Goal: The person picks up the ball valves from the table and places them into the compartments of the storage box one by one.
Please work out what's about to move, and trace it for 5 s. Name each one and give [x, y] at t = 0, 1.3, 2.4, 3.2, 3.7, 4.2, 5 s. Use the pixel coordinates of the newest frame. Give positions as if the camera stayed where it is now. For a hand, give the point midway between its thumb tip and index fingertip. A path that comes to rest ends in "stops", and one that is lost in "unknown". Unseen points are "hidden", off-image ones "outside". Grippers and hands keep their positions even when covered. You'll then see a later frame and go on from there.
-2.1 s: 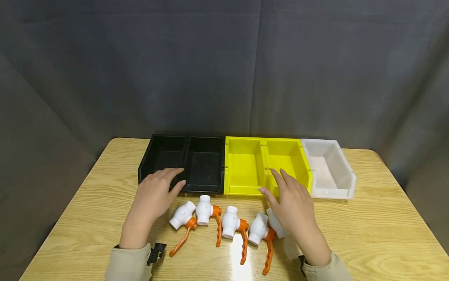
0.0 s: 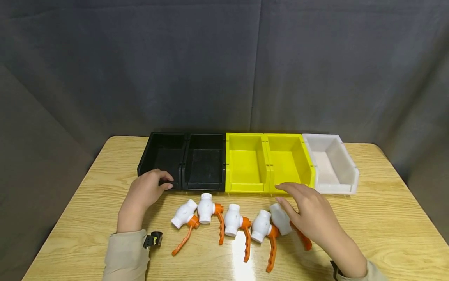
white ball valve with orange handle: [285, 221] [285, 221] [284, 224] [295, 223] [309, 214] [324, 199] [336, 178]
right hand: [274, 190] [271, 218] [271, 218] [283, 216] [295, 208] [308, 194] [322, 177]

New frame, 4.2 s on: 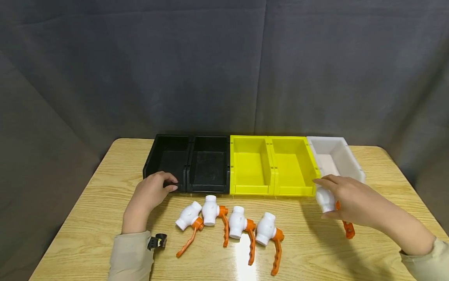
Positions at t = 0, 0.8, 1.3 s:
white ball valve with orange handle: [330, 201] [342, 180] [340, 169]
right hand: [313, 197] [327, 179] [326, 168]

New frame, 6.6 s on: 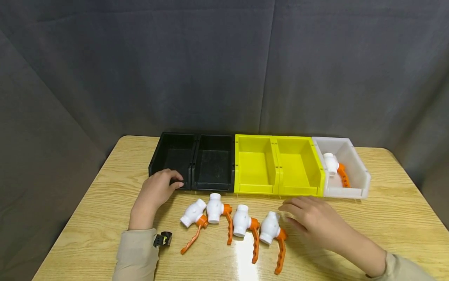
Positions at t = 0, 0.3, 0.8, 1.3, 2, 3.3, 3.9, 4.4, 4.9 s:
white ball valve with orange handle: [274, 232] [274, 232] [274, 232] [274, 232] [271, 233] [272, 231] [281, 223] [290, 213] [299, 199]
right hand: [279, 210] [274, 215] [265, 221] [260, 224] [258, 228] [261, 226] [269, 217] [277, 209] [287, 196]

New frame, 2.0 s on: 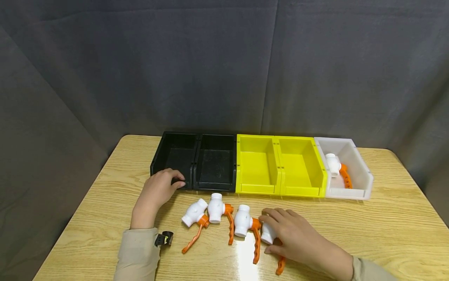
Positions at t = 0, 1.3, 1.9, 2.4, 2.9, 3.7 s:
white ball valve with orange handle: [272, 233] [274, 232] [283, 223] [291, 214] [300, 199] [308, 175]
right hand: [260, 228] [263, 227] [271, 217] [279, 209] [289, 197] [297, 175]

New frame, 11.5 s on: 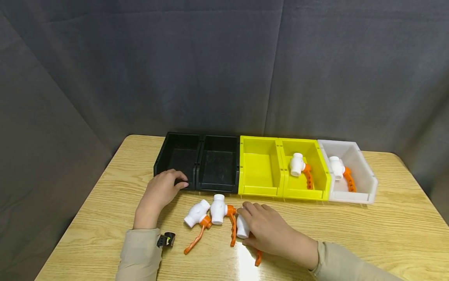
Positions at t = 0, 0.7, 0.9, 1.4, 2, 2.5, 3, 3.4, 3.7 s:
white ball valve with orange handle: [247, 227] [247, 228] [247, 227] [247, 223] [249, 215] [253, 205] [257, 193] [258, 182] hidden
right hand: [240, 222] [239, 223] [239, 223] [240, 219] [243, 210] [248, 201] [252, 191] [252, 181] unknown

